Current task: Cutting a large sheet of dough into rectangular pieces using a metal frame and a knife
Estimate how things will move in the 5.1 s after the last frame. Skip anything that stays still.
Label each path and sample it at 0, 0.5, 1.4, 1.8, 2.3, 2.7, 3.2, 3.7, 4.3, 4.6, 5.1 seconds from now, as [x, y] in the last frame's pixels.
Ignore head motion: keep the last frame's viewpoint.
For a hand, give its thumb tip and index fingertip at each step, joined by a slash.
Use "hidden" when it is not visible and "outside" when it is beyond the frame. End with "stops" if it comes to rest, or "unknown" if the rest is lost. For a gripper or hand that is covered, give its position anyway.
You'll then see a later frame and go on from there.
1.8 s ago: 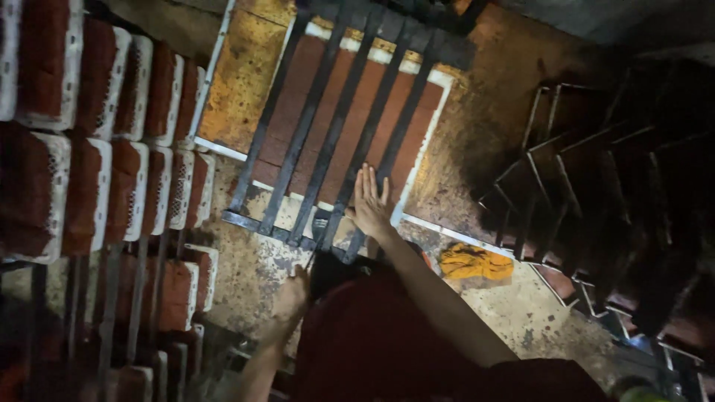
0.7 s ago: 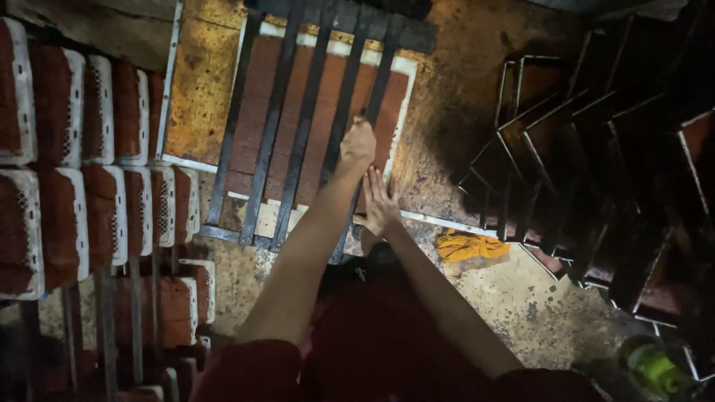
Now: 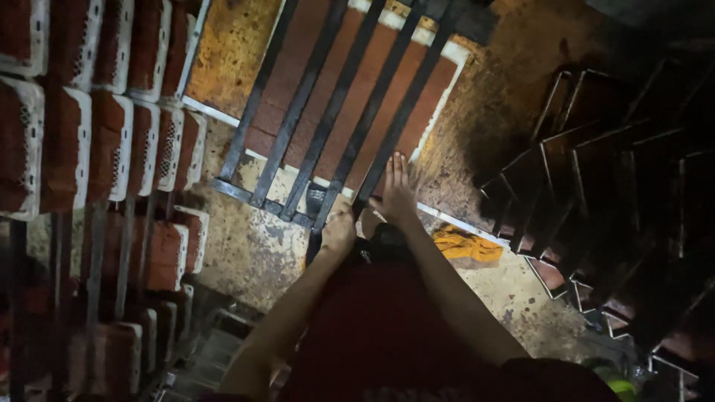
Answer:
long kitchen knife: [351, 201] [339, 225] [209, 147] [61, 133] [195, 120] [225, 83] [230, 50] [265, 25] outside [315, 77] [380, 182]
black slatted metal cutting frame: [336, 103] [336, 103] [337, 87] [289, 92] [308, 29] outside outside stops
brown dough sheet on white board: [345, 100] [345, 100] [345, 100] [345, 100] [345, 100] [345, 100] [349, 101] [348, 104] [349, 87] [358, 86] [352, 77]
left hand: [344, 215]/[341, 204] [328, 238]/[329, 238] [222, 185]/[216, 190] [100, 174]/[97, 182] [201, 157]/[200, 152] [235, 114]/[228, 118] [233, 78]/[230, 83] [256, 51]/[255, 65] [264, 18]/[264, 16] [296, 94]/[304, 109] [351, 188]/[352, 172]
right hand: [371, 201]/[389, 158] [367, 200]/[386, 159] [299, 224]/[291, 207] [303, 218]/[287, 209] unknown

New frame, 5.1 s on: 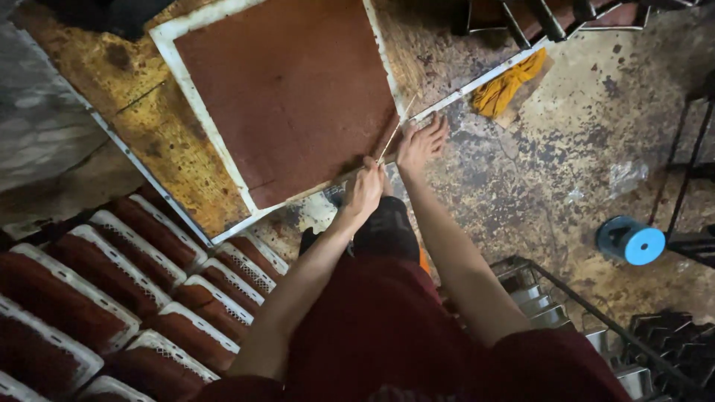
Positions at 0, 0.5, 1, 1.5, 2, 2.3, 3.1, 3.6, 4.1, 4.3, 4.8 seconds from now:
long kitchen knife: [393, 135] [397, 133] [395, 139] [384, 156] [380, 156] [375, 159] [360, 155] [381, 102] [389, 98] [392, 96] [379, 116]
left hand: [380, 165]/[367, 155] [384, 167]/[371, 166] [380, 170]/[367, 170] [368, 181]/[354, 181] [368, 185]/[356, 189] [359, 192]/[347, 190] [354, 182]/[339, 180] [373, 136]/[357, 131] [381, 129]/[370, 134] [381, 127]/[370, 136] [367, 148]/[355, 152]
right hand: [412, 124]/[437, 110] [404, 123]/[425, 106] [405, 122]/[423, 106] [401, 125]/[419, 105] [404, 121]/[421, 106] [403, 121]/[419, 107] [394, 119]/[417, 106] [392, 119]/[409, 103] [384, 123]/[391, 99] stops

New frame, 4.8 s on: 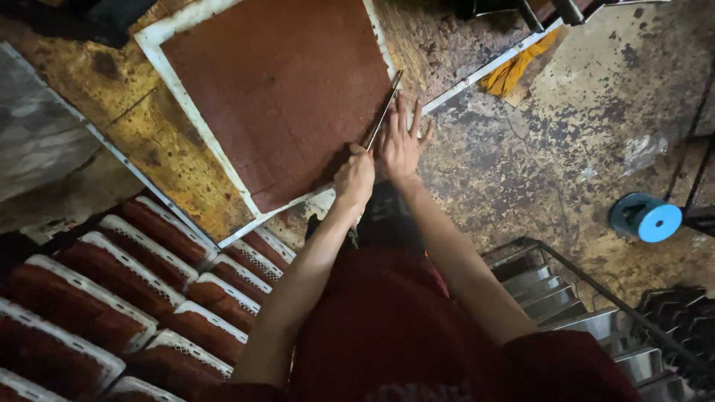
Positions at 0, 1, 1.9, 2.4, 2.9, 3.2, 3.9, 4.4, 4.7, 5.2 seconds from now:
long kitchen knife: [381, 117] [381, 117] [374, 134] [363, 154] [347, 175] [352, 171] [345, 183] [383, 106] [389, 103] [378, 124]
left hand: [369, 152]/[357, 154] [368, 153]/[359, 153] [362, 167]/[351, 172] [353, 181]/[337, 181] [341, 204]/[326, 206] [338, 207]/[323, 204] [334, 213]/[319, 214] [379, 149]/[366, 147] [375, 142]/[371, 144] [374, 149]/[368, 160]
right hand: [382, 125]/[392, 103] [390, 134]/[408, 105] [373, 133]/[390, 106] stops

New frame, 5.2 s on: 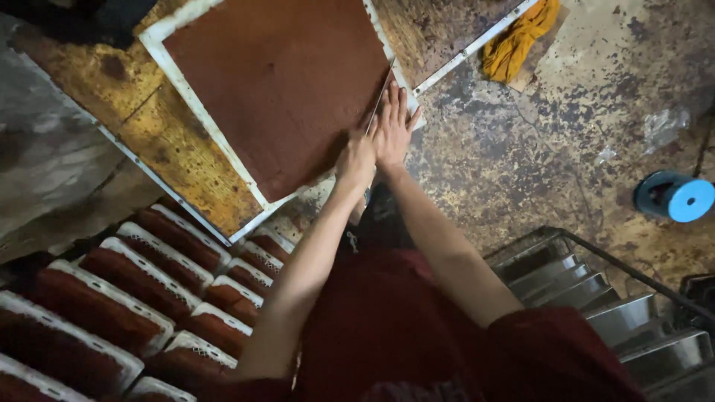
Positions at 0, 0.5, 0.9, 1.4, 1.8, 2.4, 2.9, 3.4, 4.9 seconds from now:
long kitchen knife: [377, 107] [375, 114] [342, 188] [369, 61] [377, 36] [372, 63] [363, 88] [362, 92] [348, 130]
left hand: [375, 132]/[370, 146] [361, 155]/[356, 155] [330, 226]/[315, 227] [362, 96]/[349, 98] [375, 72]/[363, 80] [365, 98]/[354, 105] [355, 124]/[343, 127] [353, 123]/[345, 132] [332, 168]/[328, 172]
right hand: [374, 117]/[385, 91] [375, 120]/[385, 92] [371, 117]/[383, 93] [371, 76]/[382, 44] [375, 70]/[377, 39] [372, 70]/[378, 40] [372, 72]/[378, 38] [360, 103]/[369, 73] [339, 146]/[350, 117]

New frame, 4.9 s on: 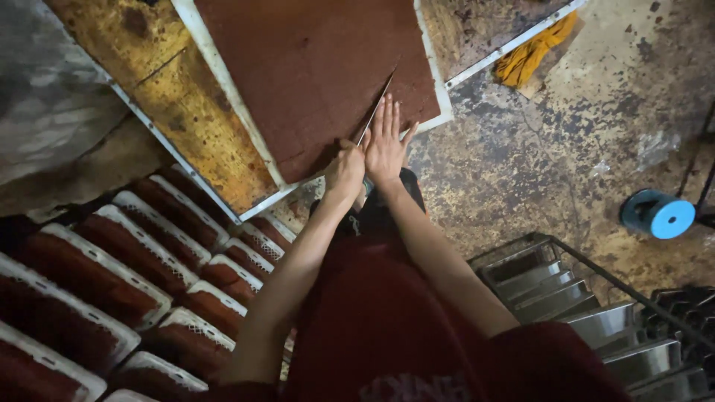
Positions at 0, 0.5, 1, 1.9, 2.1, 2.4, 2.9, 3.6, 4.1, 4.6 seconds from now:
long kitchen knife: [373, 113] [353, 149] [349, 152] [348, 157] [329, 170] [370, 44] outside [392, 19] [379, 49] [370, 71]
left hand: [353, 151]/[347, 154] [341, 176]/[330, 179] [334, 185]/[326, 187] [337, 186]/[321, 185] [326, 201]/[313, 198] [360, 97]/[354, 101] [394, 26]/[377, 32] [371, 62]/[369, 65] [362, 89]/[353, 90] [357, 109]/[347, 111]
right hand: [365, 129]/[379, 100] [363, 129]/[378, 100] [363, 130]/[378, 101] [364, 131]/[380, 101] [359, 130]/[380, 100] [385, 54]/[402, 15] [393, 30]/outside [398, 24]/outside [398, 23]/outside [368, 76]/[380, 43]

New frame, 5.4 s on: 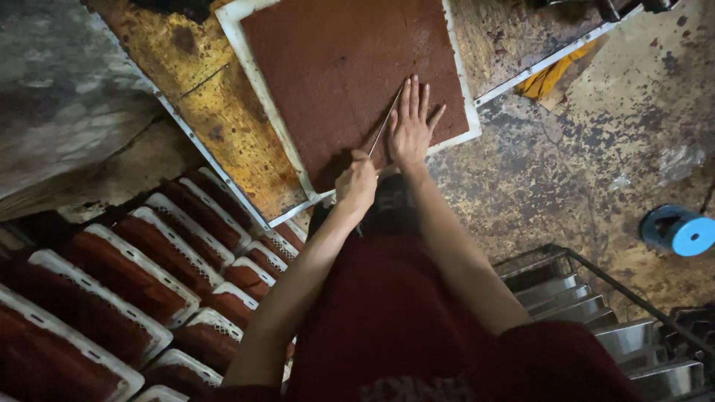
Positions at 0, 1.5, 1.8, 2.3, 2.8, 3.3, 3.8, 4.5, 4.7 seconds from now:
long kitchen knife: [382, 127] [353, 176] [352, 179] [345, 194] [357, 165] outside outside [416, 5] [413, 17]
left hand: [372, 168]/[358, 161] [340, 203]/[330, 205] [330, 214]/[320, 212] [331, 221]/[318, 213] [346, 194]/[328, 191] [422, 16]/[407, 26] [421, 18]/[404, 28] [390, 48]/[390, 50] [382, 60]/[383, 61]
right hand: [392, 110]/[405, 81] [366, 155]/[380, 127] [367, 154]/[381, 127] [367, 155]/[382, 128] [383, 134]/[399, 106] [418, 8]/outside stops

